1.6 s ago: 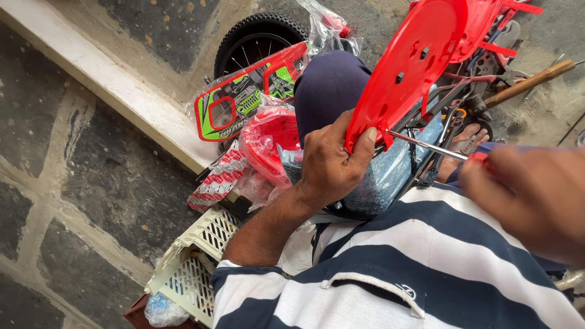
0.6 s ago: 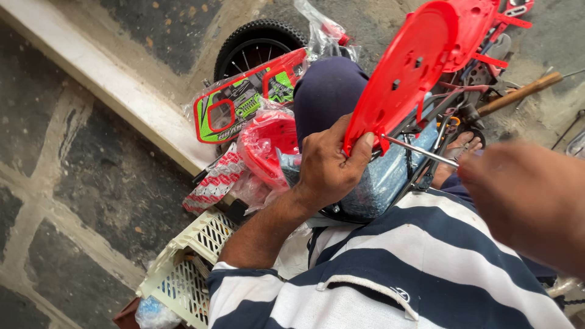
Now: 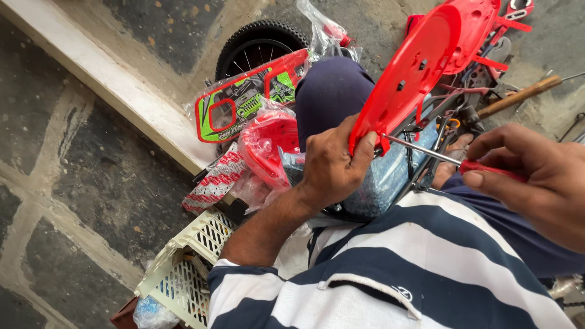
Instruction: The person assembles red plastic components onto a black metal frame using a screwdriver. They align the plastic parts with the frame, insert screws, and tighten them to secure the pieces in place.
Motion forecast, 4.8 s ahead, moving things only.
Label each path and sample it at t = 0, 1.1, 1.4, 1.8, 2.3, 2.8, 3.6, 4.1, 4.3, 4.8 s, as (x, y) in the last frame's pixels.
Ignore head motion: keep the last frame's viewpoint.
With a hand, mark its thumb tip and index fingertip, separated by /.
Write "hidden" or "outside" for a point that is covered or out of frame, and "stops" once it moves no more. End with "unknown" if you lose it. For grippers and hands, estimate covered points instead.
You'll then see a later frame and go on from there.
red plastic side panel with straps: (409, 77) (383, 78) (328, 88) (299, 106) (298, 100) (287, 94) (284, 96) (300, 82) (309, 81) (318, 87)
black metal carrier frame with wrapped seat: (393, 174) (398, 160) (365, 165) (346, 176) (341, 177) (344, 176) (341, 179) (338, 173) (342, 173) (353, 169)
red-handled screwdriver: (459, 164) (492, 65) (437, 84) (418, 119) (369, 62) (363, 100) (373, 98) (379, 97) (389, 93) (389, 88)
left hand: (373, 131)/(372, 118) (351, 136)/(342, 131) (280, 143)/(276, 127) (305, 159)/(266, 147) (360, 206)/(321, 156) (344, 159)/(323, 137) (362, 155)/(330, 137) (263, 145)/(235, 130) (289, 173)/(239, 125) (310, 166)/(251, 134)
right hand: (460, 169)/(458, 151) (479, 84)/(492, 72) (428, 104)/(444, 87) (409, 137)/(424, 124) (360, 106)/(376, 67) (339, 130)/(322, 92) (345, 141)/(329, 115) (359, 129)/(352, 114) (364, 128)/(362, 113) (374, 126)/(360, 101)

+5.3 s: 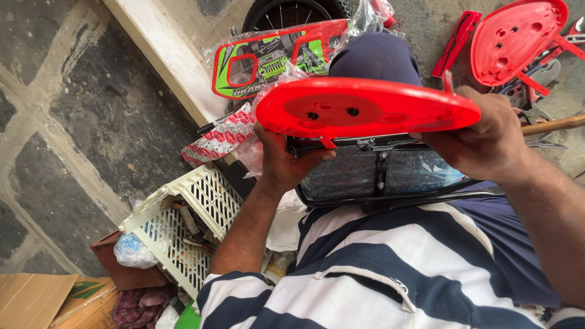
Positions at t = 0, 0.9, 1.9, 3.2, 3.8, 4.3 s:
red plastic side panel with straps: (366, 107) (370, 108) (384, 88) (350, 74) (347, 78) (344, 82)
black metal carrier frame with wrapped seat: (381, 172) (378, 170) (378, 171) (377, 163) (376, 164) (391, 163)
red-handled screwdriver: (449, 90) (487, 78) hidden hidden (445, 79) (413, 200)
left hand: (332, 157)/(285, 109) (332, 158)/(294, 109) (337, 156)/(288, 107) (417, 201)/(419, 158) (411, 199)/(418, 164) (406, 177)/(414, 163)
right hand: (424, 130)/(422, 117) (424, 126)/(425, 108) (429, 129)/(424, 108) (399, 114)/(398, 97) (426, 109)/(454, 87) (439, 187)/(425, 163)

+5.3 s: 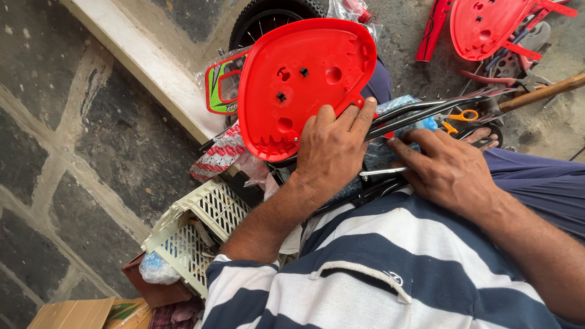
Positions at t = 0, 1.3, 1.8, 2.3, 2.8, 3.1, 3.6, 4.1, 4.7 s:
red plastic side panel with straps: (304, 86) (313, 73) (321, 68) (308, 73) (300, 88) (295, 91) (292, 84) stops
black metal carrier frame with wrapped seat: (370, 155) (390, 145) (400, 136) (379, 136) (378, 145) (357, 149) (351, 146) (350, 147) (349, 150)
red-handled screwdriver: (393, 171) hidden (444, 95) (444, 95) (444, 95) hidden hidden hidden hidden
left hand: (365, 138)/(369, 98) (350, 131)/(352, 120) (364, 126)/(365, 114) (393, 138)/(381, 109) (418, 115)/(421, 94) (424, 162)/(426, 141) (378, 155)/(354, 125) (355, 135)/(357, 118) (351, 137)/(355, 118)
right hand: (400, 173)/(390, 142) (462, 80)/(469, 89) (461, 80)/(462, 81) (478, 70)/(480, 64) (507, 89)/(517, 88) (495, 83)/(503, 81) (492, 89)/(499, 88) (462, 103)/(462, 100) (370, 144)/(369, 134)

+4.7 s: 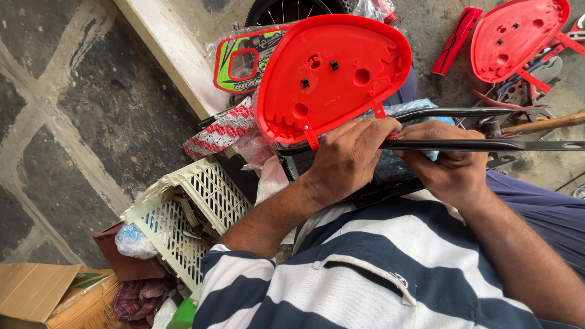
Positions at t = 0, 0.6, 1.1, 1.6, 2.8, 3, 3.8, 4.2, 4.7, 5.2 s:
red plastic side panel with straps: (331, 77) (338, 77) (338, 83) (330, 86) (380, 110) (386, 111) (384, 116) (386, 117) (387, 128) (389, 112)
black metal carrier frame with wrapped seat: (377, 155) (380, 157) (381, 161) (365, 168) (392, 172) (394, 171) (393, 174) (391, 172) (397, 172) (399, 171)
left hand: (381, 143)/(394, 124) (387, 138)/(394, 119) (393, 158)/(402, 112) (294, 60)/(263, 25) (446, 0)/(466, 62) (451, 2)/(475, 63) (442, 11)/(468, 75) (441, 11)/(467, 73) (443, 21)/(470, 81) (451, 6)/(485, 68)
right hand: (399, 152)/(400, 142) (395, 145)/(409, 137) (404, 146)/(404, 132) (405, 154)/(399, 151) (437, 127)/(442, 122) (431, 122)/(438, 118) (424, 119)/(439, 115) (422, 119)/(436, 114) (418, 124)/(445, 107) (430, 121)/(447, 112)

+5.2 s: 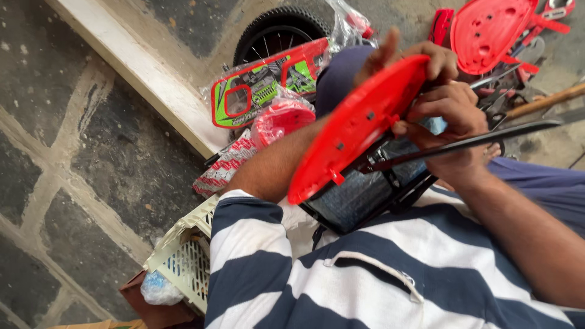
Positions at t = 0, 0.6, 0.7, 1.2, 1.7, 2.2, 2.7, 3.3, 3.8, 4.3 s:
red plastic side panel with straps: (358, 126) (357, 132) (354, 132) (361, 134) (360, 133) (361, 129) (353, 126) (342, 118) (315, 113) (319, 105)
black metal carrier frame with wrapped seat: (379, 178) (386, 184) (384, 184) (390, 186) (384, 185) (387, 185) (385, 183) (381, 174) (360, 180) (362, 179)
left hand: (389, 29)/(432, 75) (380, 38)/(426, 79) (377, 36)/(424, 77) (382, 39)/(424, 85) (385, 39)/(429, 79) (388, 35)/(429, 76) (382, 31)/(420, 75) (392, 23)/(438, 37) (297, 58)/(321, 30) (304, 37)/(321, 30)
right hand: (397, 128)/(410, 118) (394, 129)/(406, 122) (396, 133)/(404, 125) (395, 130)/(410, 132) (397, 128)/(408, 122) (397, 128)/(416, 120) (413, 146)/(410, 128) (420, 151)/(417, 140) (377, 121)/(374, 112) (369, 117)/(367, 102)

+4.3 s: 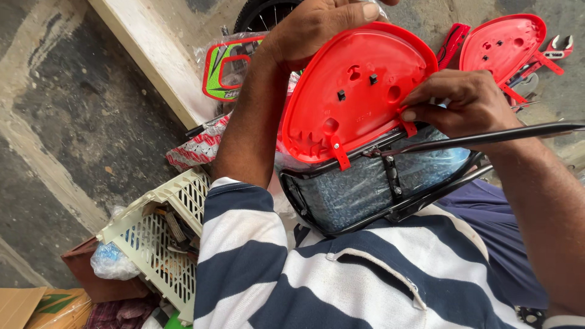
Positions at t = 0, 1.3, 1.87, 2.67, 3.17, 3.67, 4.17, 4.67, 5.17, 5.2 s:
red plastic side panel with straps: (358, 91) (373, 77) (367, 75) (357, 83) (359, 87) (371, 94) (383, 96) (368, 89) (361, 86) (360, 85)
black metal carrier frame with wrapped seat: (388, 175) (389, 175) (385, 174) (388, 174) (395, 173) (414, 177) (428, 175) (404, 170) (392, 171) (391, 170)
red-handled screwdriver: hidden hidden hidden hidden hidden hidden hidden (460, 127) (513, 142) (504, 141)
left hand: (368, 14)/(384, 11) (398, 93)/(399, 72) (401, 92)/(398, 70) (404, 104)/(400, 103) (403, 118)/(402, 111) (401, 122)/(401, 117) (408, 124)/(409, 119) (405, 122)/(401, 119) (404, 116)/(398, 112) (404, 117)/(398, 112)
right hand: (405, 114)/(407, 99) (435, 123)/(438, 111) (421, 114)/(422, 104) (411, 115)/(434, 97) (410, 117)/(436, 106) (537, 113)/(545, 113) (417, 161)/(414, 149) (470, 146)/(465, 135) (528, 162)/(515, 138) (530, 161)/(516, 137)

